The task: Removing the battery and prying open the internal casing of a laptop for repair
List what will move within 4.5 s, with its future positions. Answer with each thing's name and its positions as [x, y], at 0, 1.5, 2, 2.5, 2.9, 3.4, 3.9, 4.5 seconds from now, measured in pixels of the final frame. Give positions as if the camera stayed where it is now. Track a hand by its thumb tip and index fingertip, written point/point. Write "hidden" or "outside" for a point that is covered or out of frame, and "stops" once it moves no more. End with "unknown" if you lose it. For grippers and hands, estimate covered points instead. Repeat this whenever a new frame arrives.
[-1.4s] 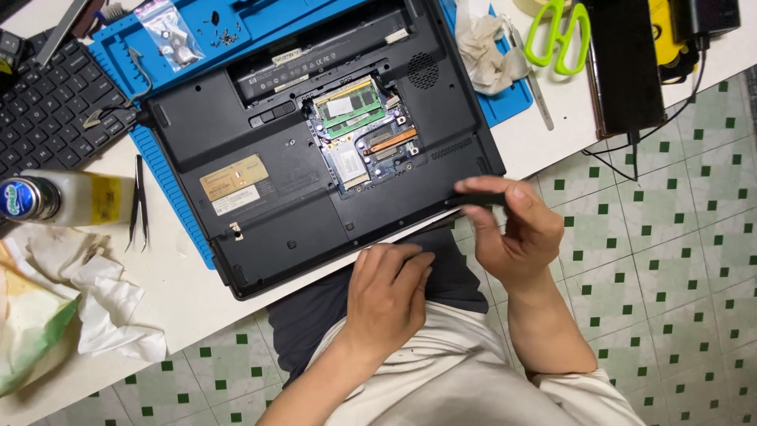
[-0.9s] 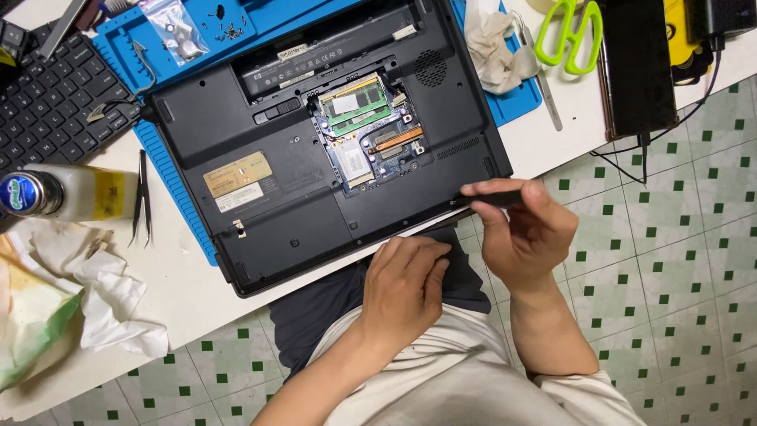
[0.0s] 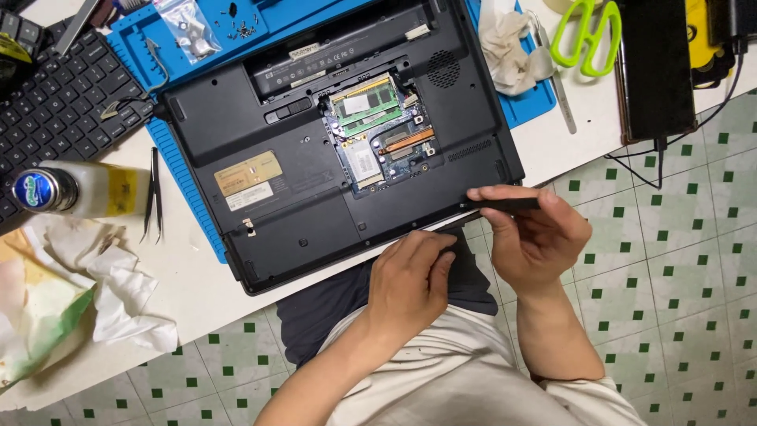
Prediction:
black precision screwdriver: [506, 204] [581, 191] [613, 189] [569, 201] [570, 202] [602, 201] [535, 215] [508, 211]
left hand: [449, 252]/[456, 240] [475, 211]/[457, 233] [463, 220]/[450, 226] [453, 198]/[439, 203] [474, 238]/[457, 231] [446, 228]/[429, 230] [447, 265]/[445, 262] [438, 263]/[438, 272]
right hand: [487, 211]/[545, 191] [555, 188]/[646, 183] [592, 185]/[682, 184] [538, 204]/[644, 191] [538, 204]/[645, 197] [574, 195]/[671, 201] [501, 214]/[590, 218] [486, 210]/[561, 212]

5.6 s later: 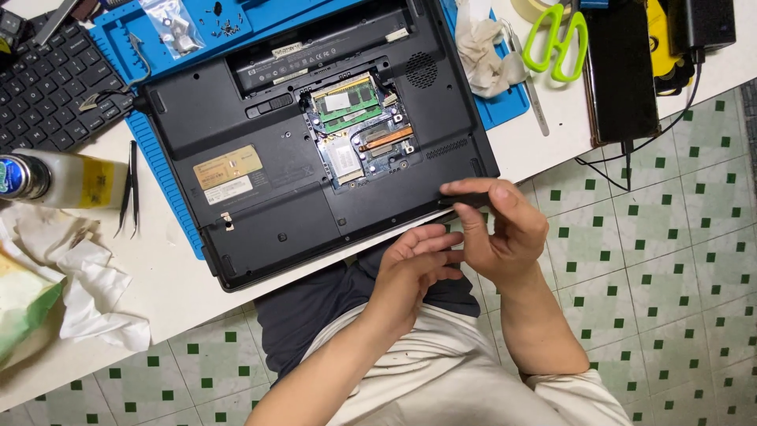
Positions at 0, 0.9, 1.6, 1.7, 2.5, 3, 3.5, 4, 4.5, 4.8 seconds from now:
black precision screwdriver: [470, 199] [487, 199] [480, 196] [481, 194] [467, 204] [476, 200] [471, 200] [479, 198] stops
left hand: [444, 257]/[446, 230] [440, 254]/[447, 231] [437, 258]/[446, 230] [437, 257]/[447, 230] [439, 256]/[447, 231] [438, 254]/[448, 231] [435, 253]/[444, 226] [428, 255]/[441, 217] stops
right hand: [459, 204]/[495, 188] [477, 205]/[533, 185] [467, 203]/[519, 184] [467, 202]/[521, 179] [454, 208]/[489, 192] [469, 205]/[514, 190] [457, 208]/[510, 187] [473, 207]/[518, 185] [467, 205]/[523, 183] [466, 204]/[524, 186]

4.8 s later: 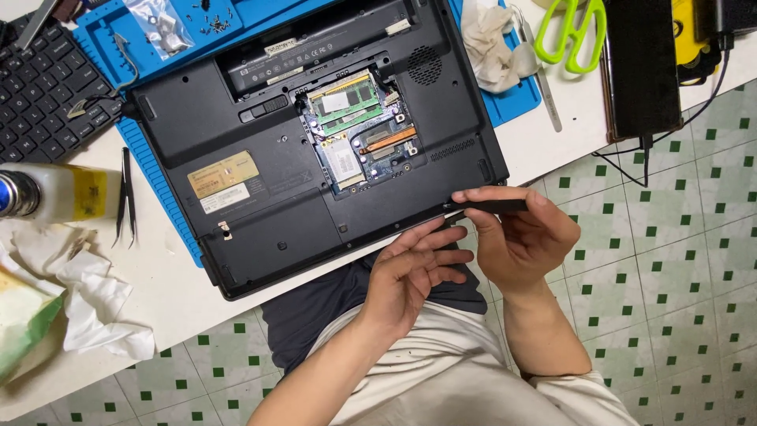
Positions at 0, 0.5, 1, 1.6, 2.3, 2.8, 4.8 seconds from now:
black precision screwdriver: [490, 206] [501, 203] [492, 203] [477, 212] [499, 203] [504, 193] hidden
left hand: [429, 259]/[442, 218] [428, 259]/[443, 218] [427, 258]/[443, 217] [429, 257]/[444, 219] [429, 257]/[444, 219] [440, 245]/[438, 234] outside
right hand: [472, 210]/[535, 193] [483, 208]/[556, 189] [472, 208]/[540, 192] [467, 212]/[514, 202] [477, 207]/[553, 189] [482, 200]/[562, 174] unknown

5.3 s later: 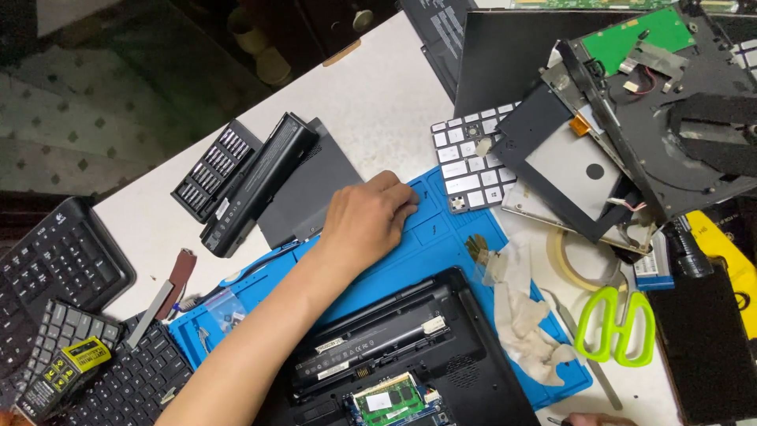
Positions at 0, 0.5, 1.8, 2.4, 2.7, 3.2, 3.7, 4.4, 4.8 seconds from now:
black precision screwdriver: hidden hidden hidden hidden hidden [580, 413] outside outside outside
black HP laptop: hidden hidden [368, 338] [376, 347] [376, 349] [362, 397] stops
left hand: [406, 204]/[410, 204] [353, 201]/[358, 183] outside outside outside outside outside outside outside

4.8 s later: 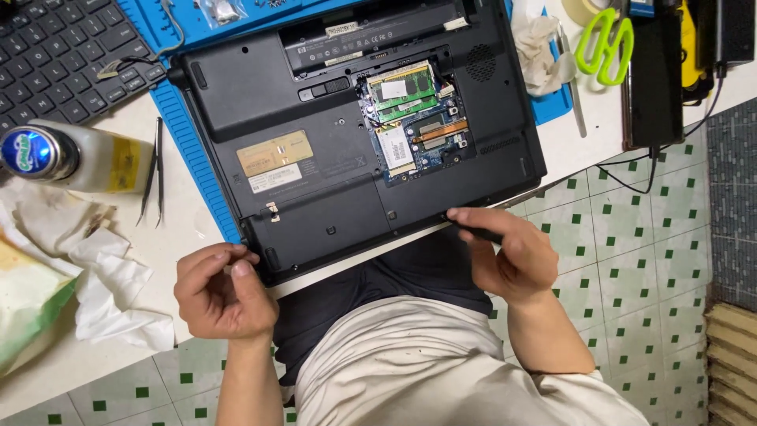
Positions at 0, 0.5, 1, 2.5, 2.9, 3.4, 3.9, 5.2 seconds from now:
black precision screwdriver: [479, 231] [474, 225] [479, 219] [485, 218] stops
left hand: [236, 258]/[226, 257] [235, 257]/[225, 256] [234, 254]/[225, 252] [236, 250]/[227, 248] [238, 245]/[229, 246] stops
right hand: [463, 234]/[506, 241] [465, 224]/[502, 220] [466, 219]/[506, 213] [479, 221]/[523, 211] [470, 225]/[525, 207] [474, 223]/[529, 215] [475, 222]/[530, 211] [469, 225]/[534, 215]

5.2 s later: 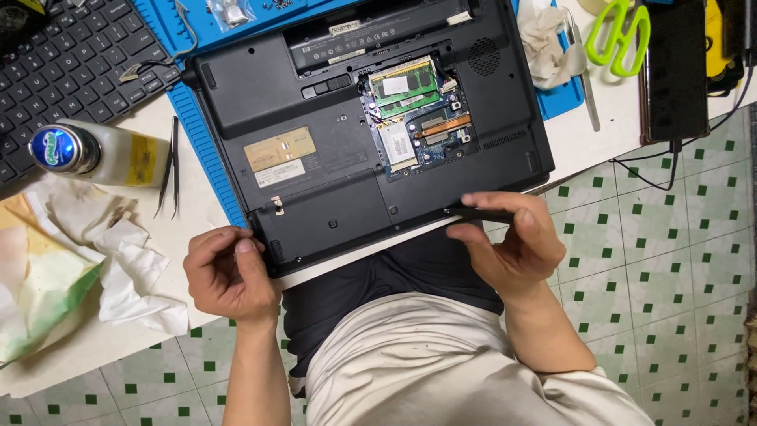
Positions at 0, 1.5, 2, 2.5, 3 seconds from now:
black precision screwdriver: [483, 214] [486, 211] [488, 212] [494, 210] [506, 208]
right hand: [467, 222]/[527, 211] [465, 221]/[529, 206] [472, 221]/[536, 205] [473, 216]/[542, 202] [483, 208]/[568, 198]

